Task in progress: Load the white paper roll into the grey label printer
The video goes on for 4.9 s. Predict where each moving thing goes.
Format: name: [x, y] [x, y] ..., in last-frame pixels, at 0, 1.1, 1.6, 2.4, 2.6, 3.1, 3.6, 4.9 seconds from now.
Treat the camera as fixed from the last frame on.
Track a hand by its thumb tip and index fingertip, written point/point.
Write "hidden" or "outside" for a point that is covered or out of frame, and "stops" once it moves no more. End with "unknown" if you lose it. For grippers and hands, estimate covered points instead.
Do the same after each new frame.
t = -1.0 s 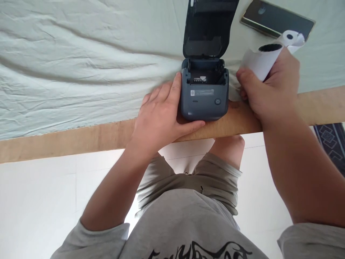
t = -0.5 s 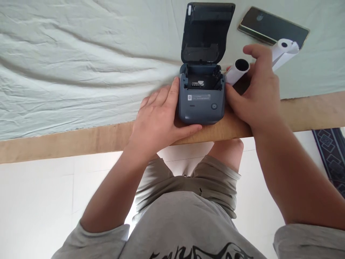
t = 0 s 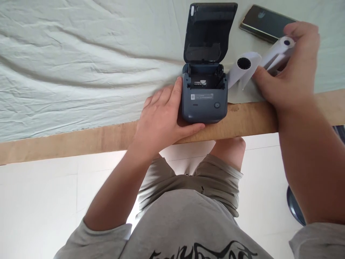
white paper roll: [280, 53] [279, 55] [243, 42] [201, 86] [207, 91] [206, 101] stops
left hand: [194, 124]/[180, 81] [200, 126]/[178, 80] [200, 125]/[178, 79] [195, 125]/[197, 85] [196, 124]/[199, 94] [195, 124]/[198, 100] [193, 123]/[195, 84] [194, 126]/[178, 83]
right hand: [250, 76]/[281, 29] [247, 74]/[287, 39] [235, 57]/[242, 44] [208, 98]/[209, 97] [219, 88]/[217, 76] [238, 66]/[244, 24] [219, 99]/[209, 76] [215, 107]/[219, 67]

